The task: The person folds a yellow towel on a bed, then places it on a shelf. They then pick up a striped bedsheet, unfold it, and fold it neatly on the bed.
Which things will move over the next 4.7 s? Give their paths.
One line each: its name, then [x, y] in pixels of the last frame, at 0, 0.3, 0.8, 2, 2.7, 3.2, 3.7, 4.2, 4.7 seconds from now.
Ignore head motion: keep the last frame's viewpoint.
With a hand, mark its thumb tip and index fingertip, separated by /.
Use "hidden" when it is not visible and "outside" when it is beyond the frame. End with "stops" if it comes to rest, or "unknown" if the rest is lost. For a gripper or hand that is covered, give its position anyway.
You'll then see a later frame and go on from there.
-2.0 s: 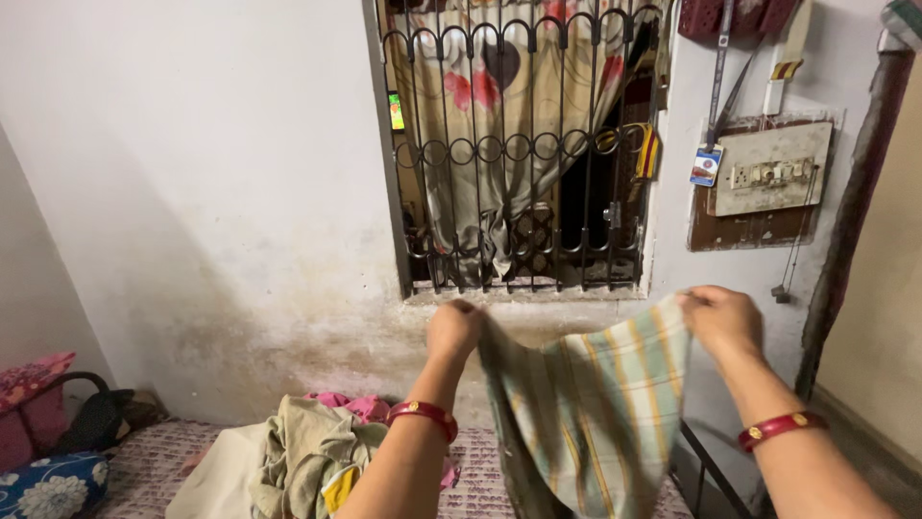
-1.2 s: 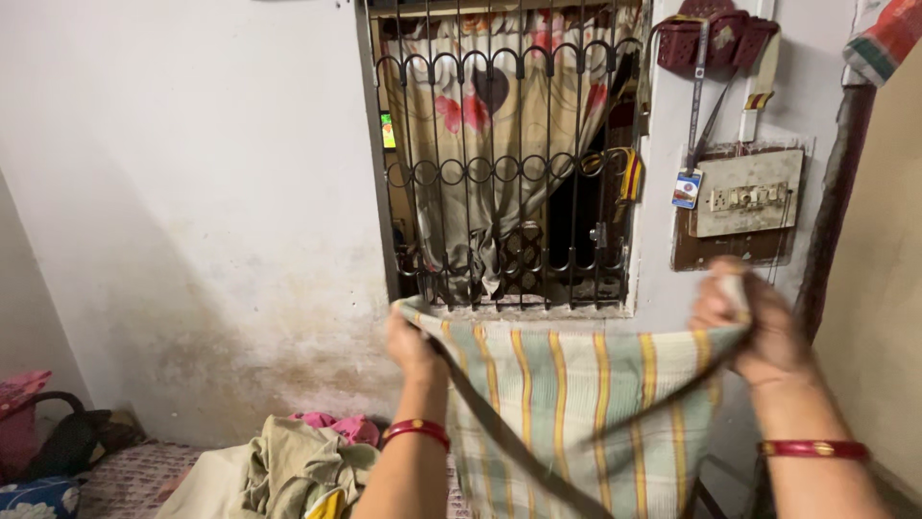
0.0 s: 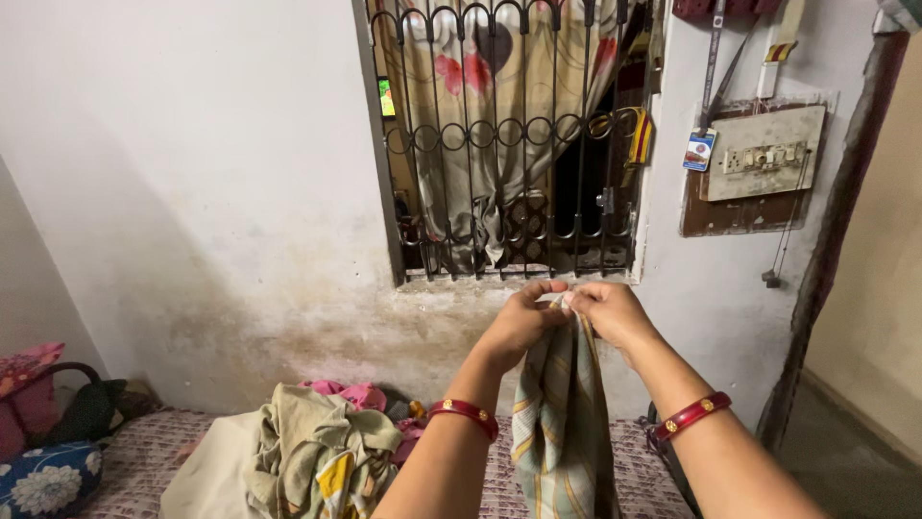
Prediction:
green, white and yellow striped cloth: [563, 418] [551, 430] [561, 429] [559, 422] [563, 435] [563, 428] [546, 428] [566, 429] [538, 431]
left hand: [565, 312]/[566, 291] [556, 326]/[560, 305] [551, 329]/[554, 320] [474, 339]/[482, 338] [572, 332]/[571, 325] [584, 327]/[583, 338] [560, 318]/[564, 336] [547, 323]/[555, 335] [550, 333]/[562, 336]
right hand: [568, 294]/[566, 295] [563, 313]/[564, 325] [564, 314]/[569, 313] [626, 341]/[625, 325] [574, 322]/[572, 315] [598, 319]/[600, 311] [575, 330]/[573, 313] [563, 339]/[559, 324] [567, 329]/[564, 323]

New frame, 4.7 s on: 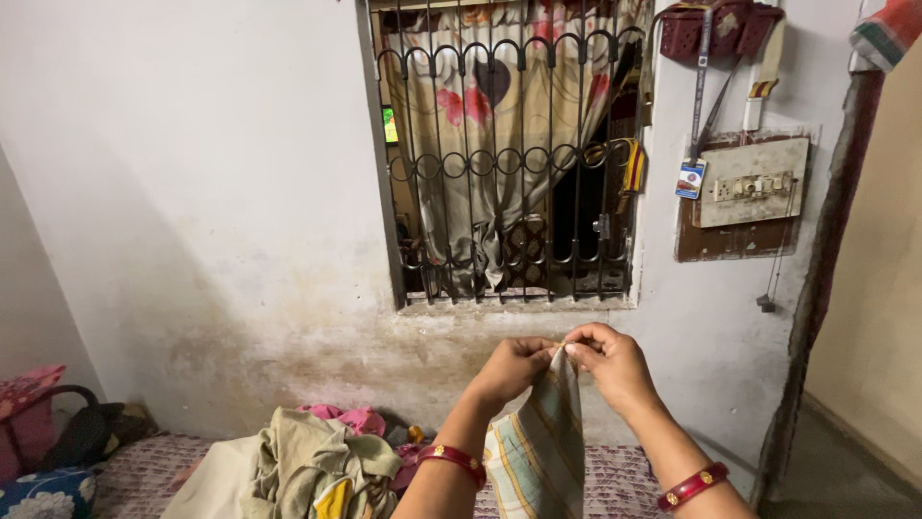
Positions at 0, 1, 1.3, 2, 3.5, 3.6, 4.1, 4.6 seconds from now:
green, white and yellow striped cloth: [542, 450] [585, 444] [584, 451] [530, 449] [588, 437] [595, 438] [590, 428] [592, 444]
left hand: [553, 352]/[566, 355] [513, 428]/[499, 426] [497, 405]/[505, 418] [537, 351]/[547, 331] [578, 336]/[586, 341] [576, 330]/[580, 330] [563, 339]/[561, 332] [565, 345]/[571, 345]
right hand: [570, 348]/[568, 342] [629, 334]/[630, 334] [648, 355]/[649, 355] [556, 406]/[545, 400] [588, 315]/[589, 319] [579, 317]/[582, 315] [590, 330]/[578, 333] [578, 344]/[572, 338]

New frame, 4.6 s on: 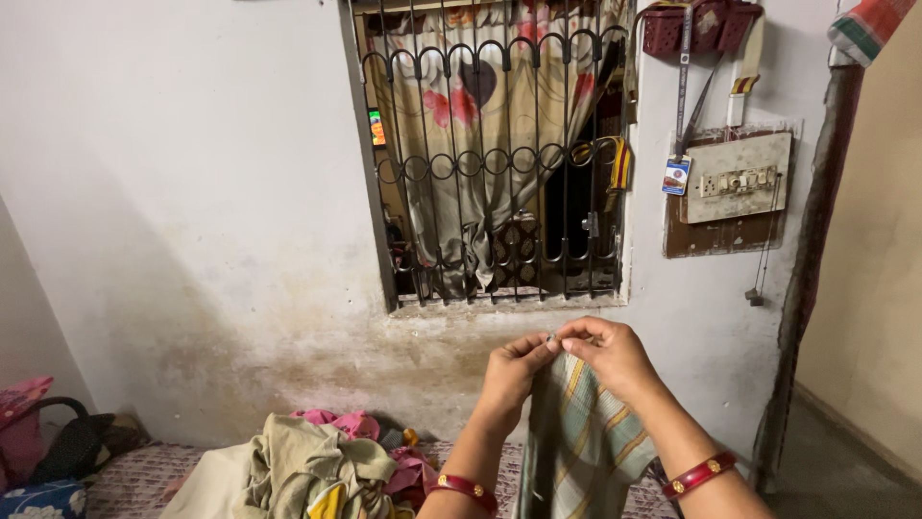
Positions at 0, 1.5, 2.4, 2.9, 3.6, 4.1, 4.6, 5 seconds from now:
green, white and yellow striped cloth: [581, 440] [563, 513] [550, 496] [568, 509] [556, 514] outside stops
left hand: [550, 344]/[557, 343] [530, 352]/[537, 359] [538, 354]/[549, 358] [533, 391]/[540, 380] [545, 444]/[548, 444] [544, 449]/[546, 436] [549, 438]/[546, 425] [550, 444]/[554, 427]
right hand: [564, 342]/[558, 336] [547, 362]/[546, 356] [547, 353]/[549, 346] [544, 374]/[542, 375] [568, 390]/[562, 392] [578, 393]/[572, 397] [568, 399]/[564, 403] [576, 394]/[574, 396]

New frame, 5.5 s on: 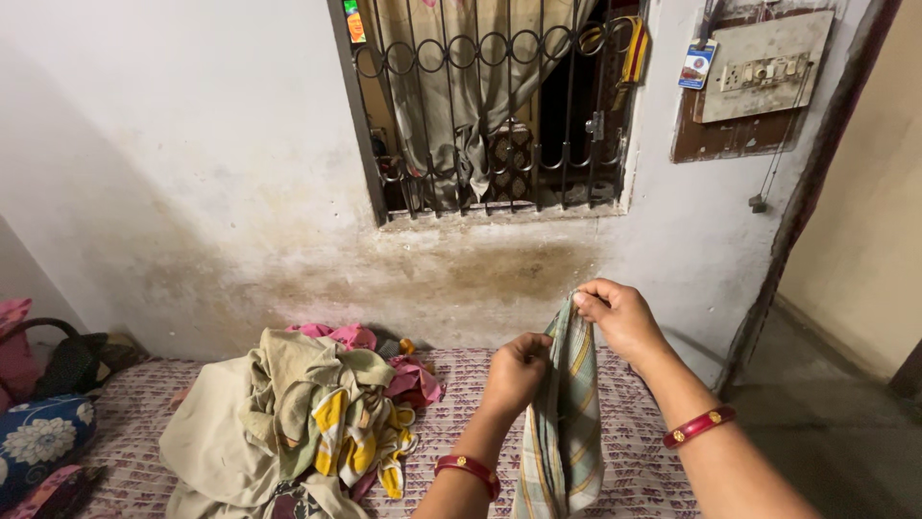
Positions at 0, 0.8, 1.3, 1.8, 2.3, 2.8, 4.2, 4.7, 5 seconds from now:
green, white and yellow striped cloth: [563, 425] [568, 422] [563, 410] [568, 404] [581, 402] [588, 401] [583, 406] [572, 400] [583, 408]
left hand: [539, 361]/[552, 344] [552, 354]/[549, 358] [543, 352]/[538, 348] [540, 357]/[551, 349] [575, 354]/[557, 348] [573, 352]/[568, 353] [569, 353]/[557, 351] [545, 351]/[552, 345] [519, 343]/[530, 345]
right hand: [577, 297]/[573, 299] [576, 296]/[573, 298] [584, 281]/[582, 282] [592, 273]/[591, 274] [587, 274]/[584, 276] [607, 273]/[610, 275] [586, 276]/[589, 276] [602, 273]/[607, 274] [578, 284]/[583, 284]

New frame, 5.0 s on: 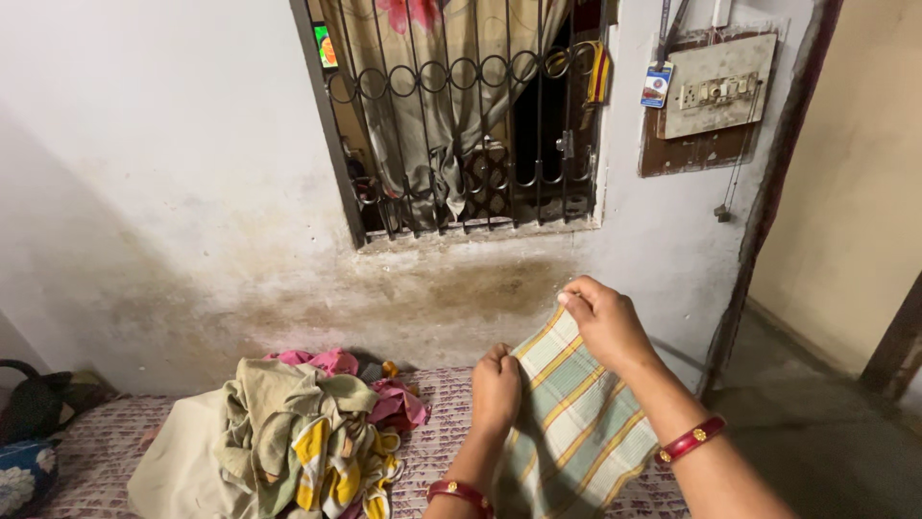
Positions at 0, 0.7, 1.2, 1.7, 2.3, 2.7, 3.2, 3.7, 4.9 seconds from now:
green, white and yellow striped cloth: [572, 418] [548, 399] [515, 394] [515, 399] [494, 421] [499, 420] [507, 411] [509, 416] [522, 387]
left hand: [507, 356]/[518, 358] [529, 312]/[540, 319] [463, 294]/[471, 308] [431, 300]/[439, 312] [522, 326]/[523, 330] [469, 321]/[473, 325] [468, 319]/[472, 323] [497, 321]/[478, 282] [518, 293]/[509, 270]
right hand: [561, 296]/[567, 295] [528, 330]/[535, 321] [566, 333]/[573, 333] [571, 292]/[574, 284] [515, 349]/[506, 320] [548, 382]/[547, 368] [550, 372]/[558, 368] [515, 321]/[509, 310] [526, 304]/[523, 300]

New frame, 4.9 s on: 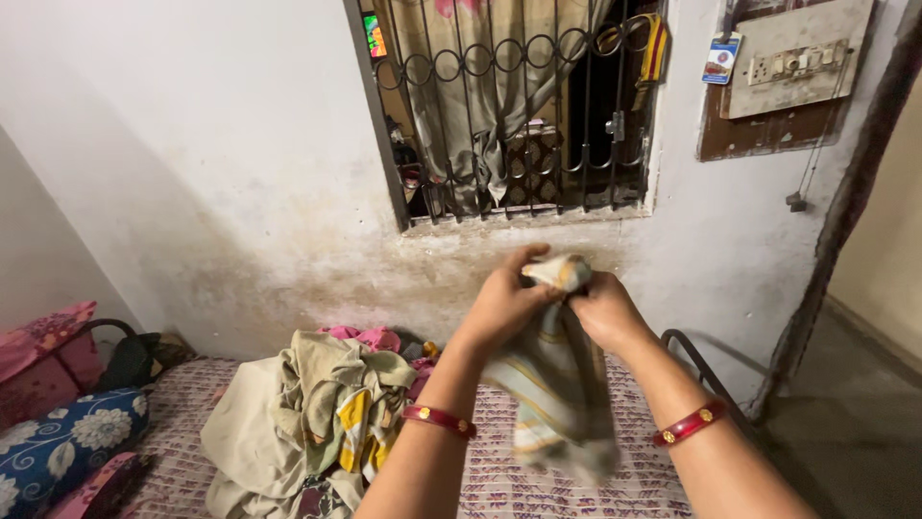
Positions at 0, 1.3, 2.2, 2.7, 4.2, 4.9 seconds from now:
green, white and yellow striped cloth: [559, 375] [566, 401] [556, 344] [561, 448] [538, 475] [540, 494]
left hand: [555, 280]/[547, 256] [530, 301]/[526, 287] [465, 299]/[465, 302] [465, 363]/[459, 381] [505, 494]/[501, 472] [517, 500]/[503, 482]
right hand: [566, 292]/[563, 288] [573, 334]/[578, 333] [644, 302]/[634, 291] [629, 368]/[628, 357] [537, 498]/[543, 482] [545, 487]/[554, 469]

